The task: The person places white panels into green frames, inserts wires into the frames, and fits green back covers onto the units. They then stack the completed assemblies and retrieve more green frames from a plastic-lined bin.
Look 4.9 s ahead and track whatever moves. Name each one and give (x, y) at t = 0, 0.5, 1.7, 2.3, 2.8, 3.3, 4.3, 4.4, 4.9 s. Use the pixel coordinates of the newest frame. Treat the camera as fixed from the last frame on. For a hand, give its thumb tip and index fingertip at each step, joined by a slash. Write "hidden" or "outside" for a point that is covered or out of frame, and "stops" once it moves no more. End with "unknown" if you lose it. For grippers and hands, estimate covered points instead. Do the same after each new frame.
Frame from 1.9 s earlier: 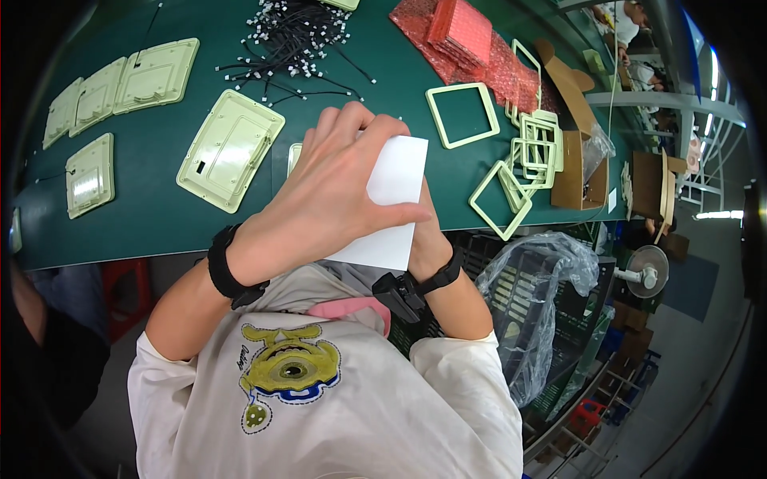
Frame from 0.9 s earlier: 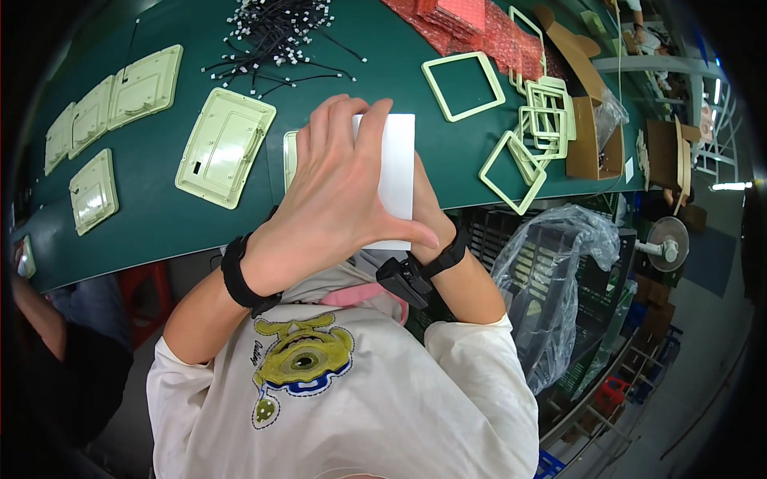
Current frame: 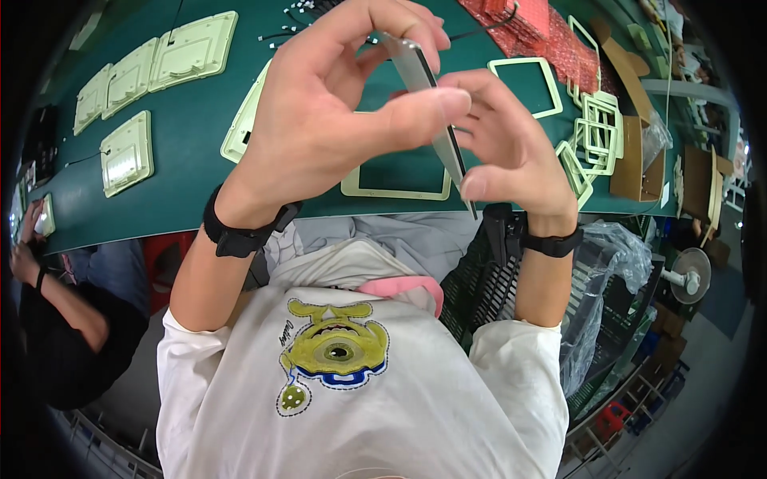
white panel with attached wire: (431, 114) (406, 161) (392, 157) (395, 158) (389, 155) (389, 155) hidden hidden hidden
green back cover: (246, 120) (246, 120) (246, 120) (246, 120) (294, 100) (436, 110) (430, 130) (423, 122) (411, 150)
left hand: (416, 107)/(415, 52) (344, 208)/(357, 108) (339, 203)/(363, 137) (330, 209)/(354, 148) (288, 172)/(270, 102) (306, 221)/(338, 102) (341, 225)/(355, 95) (345, 223)/(355, 87) (347, 235)/(358, 114)
right hand: (456, 174)/(437, 98) (438, 198)/(420, 149) (422, 193)/(397, 148) (434, 183)/(436, 132) (411, 204)/(401, 172) (435, 229)/(475, 119) (433, 220)/(429, 137) (436, 216)/(433, 132) (442, 232)/(434, 155)

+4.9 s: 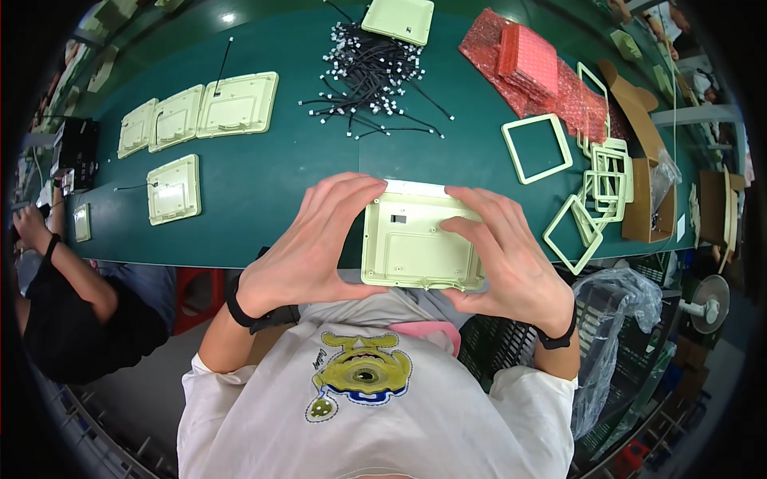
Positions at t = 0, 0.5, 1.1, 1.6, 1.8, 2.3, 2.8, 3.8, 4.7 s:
white panel with attached wire: hidden hidden hidden hidden hidden hidden hidden (382, 234) (311, 209)
green plastic frame: hidden hidden hidden hidden hidden hidden (435, 215) (374, 232) (301, 207)
green back cover: (422, 239) (425, 237) (424, 238) (417, 225) (417, 223) (416, 221) (435, 209) hidden (271, 189)
left hand: (375, 285)/(387, 185) (383, 246)/(399, 195) (387, 230)/(406, 201) (380, 258)/(396, 196) (381, 253)/(397, 192) (378, 251)/(401, 193) (388, 218)/(401, 187) (330, 205)/(337, 230) (267, 205)/(272, 188)
right hand: (457, 285)/(450, 222) (460, 288)/(454, 224) (462, 279)/(453, 220) (450, 259)/(439, 211) (449, 258)/(439, 209) (450, 257)/(438, 210) (462, 233)/(442, 195) (454, 197)/(412, 204) (352, 211)/(338, 186)

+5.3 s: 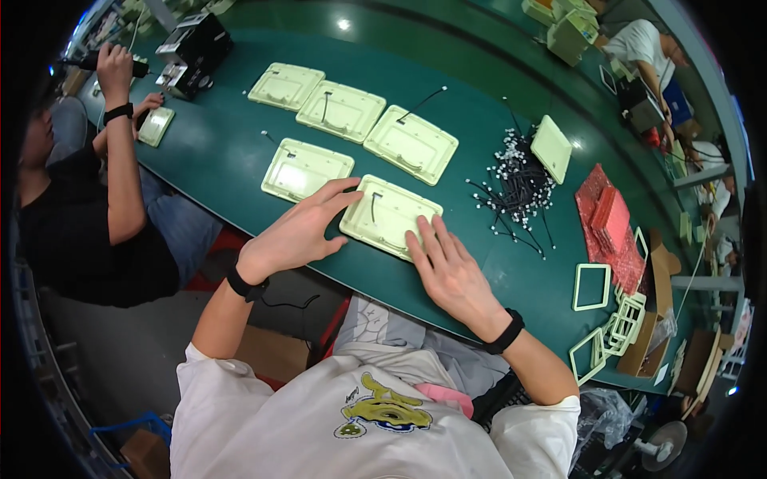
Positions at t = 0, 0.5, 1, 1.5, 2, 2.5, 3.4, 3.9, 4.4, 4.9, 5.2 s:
green back cover: (391, 218) (370, 202) (323, 174) stops
green plastic frame: (592, 286) (592, 286) (591, 283) (526, 289) (446, 282) stops
green plastic frame: (587, 356) (587, 356) (587, 356) (587, 356) (587, 356) (587, 351) (514, 315) stops
pink bubble-wrap pouch: (610, 217) (610, 217) (610, 217) (610, 217) (610, 217) (610, 217) (610, 217) (610, 217) (612, 218) (592, 187) (587, 191)
left hand: (346, 241)/(367, 194) (350, 234)/(385, 194) (293, 215)/(320, 158) (460, 313)/(507, 233) (399, 296)/(448, 251) (409, 295)/(452, 232) (413, 298)/(457, 236) (413, 308)/(459, 246) (610, 205)/(602, 203) (593, 190)/(587, 188) (582, 188)/(582, 185)
right hand: (434, 263)/(416, 232) (407, 260)/(398, 221) (571, 289)/(579, 286) (556, 313)/(549, 308) (546, 359)/(568, 343) (572, 366)/(597, 339) (515, 354)/(551, 300) (533, 330)/(559, 288) (594, 210)/(606, 220) (600, 216)/(607, 216) (591, 215)/(597, 221)

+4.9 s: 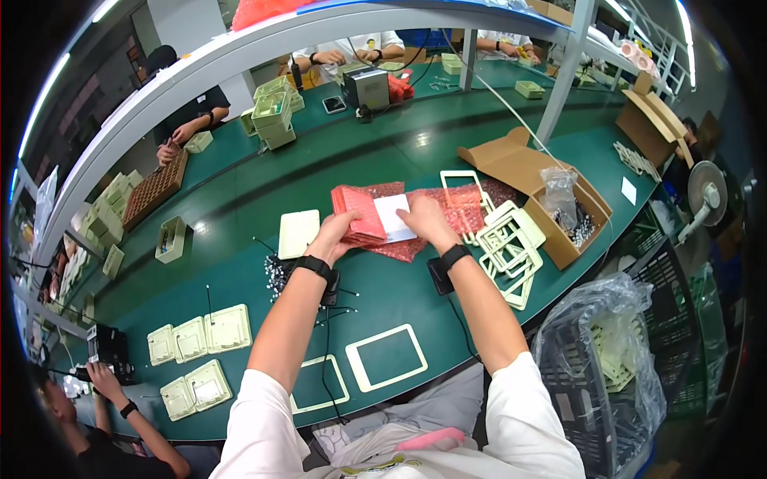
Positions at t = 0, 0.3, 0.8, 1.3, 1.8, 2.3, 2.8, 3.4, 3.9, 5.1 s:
pink bubble-wrap pouch: (358, 213) (358, 220) (365, 226) (362, 225) (356, 234) stops
white panel: (394, 217) (394, 218) (406, 224) (409, 217) (376, 264) (347, 385) (347, 401) (378, 362) (377, 363) (362, 362)
white panel: hidden hidden hidden hidden (374, 263) (348, 382) (345, 385) (376, 420) (382, 420) (337, 402)
left hand: (362, 213)/(364, 213) (354, 223)/(358, 217) (363, 232)/(354, 224) (382, 240)/(379, 223) (358, 242)/(362, 227) (324, 342)/(356, 336) (311, 356)/(346, 348) (376, 430)/(371, 387) (385, 431)/(378, 390) (331, 401)/(311, 383)
right hand: (392, 218)/(403, 205) (390, 223)/(405, 216) (410, 218)/(421, 222) (398, 231)/(423, 195) (375, 292)/(373, 250) (379, 400)/(312, 388) (379, 418)/(317, 393) (399, 378)/(365, 345) (390, 381)/(364, 346) (351, 434)/(331, 390)

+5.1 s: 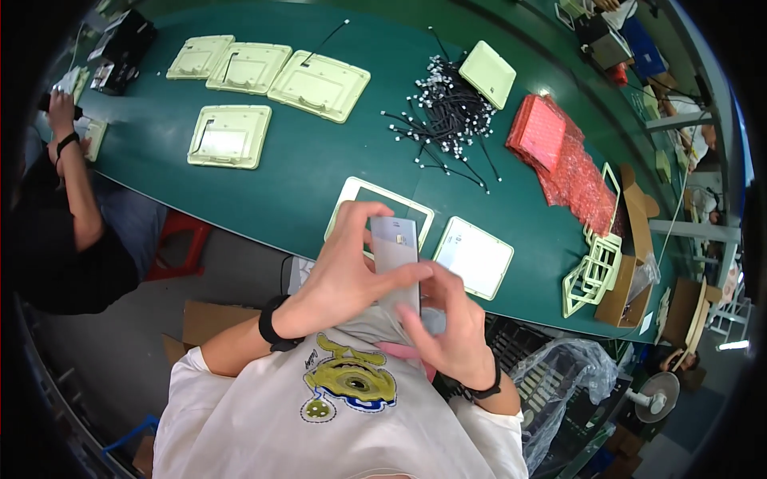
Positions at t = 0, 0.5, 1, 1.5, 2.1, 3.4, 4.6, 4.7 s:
white panel: (395, 266) (373, 237) (374, 223) stops
black wire with white connectors: hidden hidden hidden hidden hidden (428, 143) (408, 147) (405, 148)
black wire with white connectors: hidden hidden hidden hidden hidden (466, 162) (434, 160) (432, 161)
left hand: (411, 270)/(388, 225) (340, 231)/(339, 228) (334, 230)/(339, 201) (331, 226)/(339, 199) (336, 230)/(355, 203) (403, 160)/(403, 156) (402, 159)/(418, 154) (401, 160)/(418, 157)
right hand: (396, 321)/(421, 258) (382, 280)/(379, 227) (391, 262)/(374, 214) (382, 259)/(368, 217) (401, 260)/(386, 229) (467, 150)/(463, 147) (448, 172)/(439, 166) (447, 173)/(439, 167)

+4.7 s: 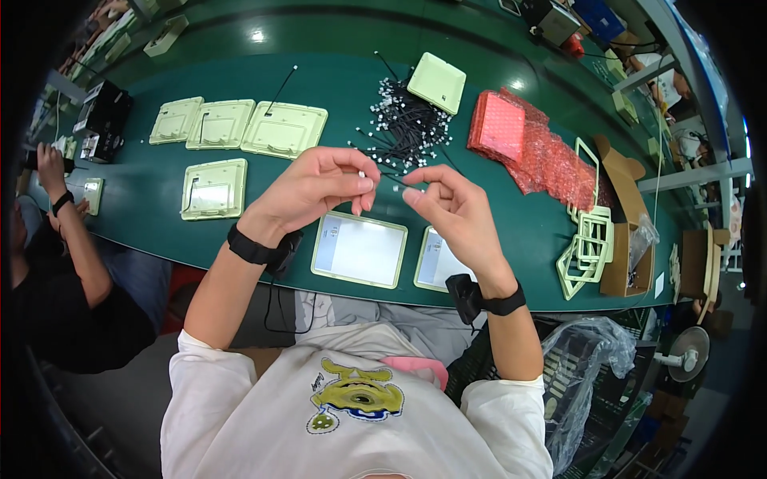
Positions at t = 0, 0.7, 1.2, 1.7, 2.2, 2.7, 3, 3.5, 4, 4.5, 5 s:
black wire with white connectors: (368, 175) (413, 212) (424, 207) (339, 189) hidden hidden hidden hidden (334, 185) (334, 205) (326, 221)
black wire with white connectors: (397, 181) (442, 214) (437, 224) (460, 240) (452, 246) (457, 248) (459, 249) hidden hidden hidden hidden
left hand: (366, 187)/(382, 180) (373, 260)/(394, 244) (385, 252)/(393, 243) (340, 234)/(339, 234) (419, 307)/(419, 292) (421, 306)/(422, 289) (421, 309)/(424, 288) (422, 302)/(424, 284) (333, 226)/(330, 221) (330, 229)/(328, 224) (326, 227)/(326, 222)
right hand: (411, 189)/(404, 185) (403, 223)/(393, 214) (403, 217)/(402, 221) (467, 236)/(465, 235) (452, 247)/(450, 242) (451, 249)/(453, 244) (456, 249)/(456, 245) (456, 253)/(455, 249) (452, 247)/(452, 244) stops

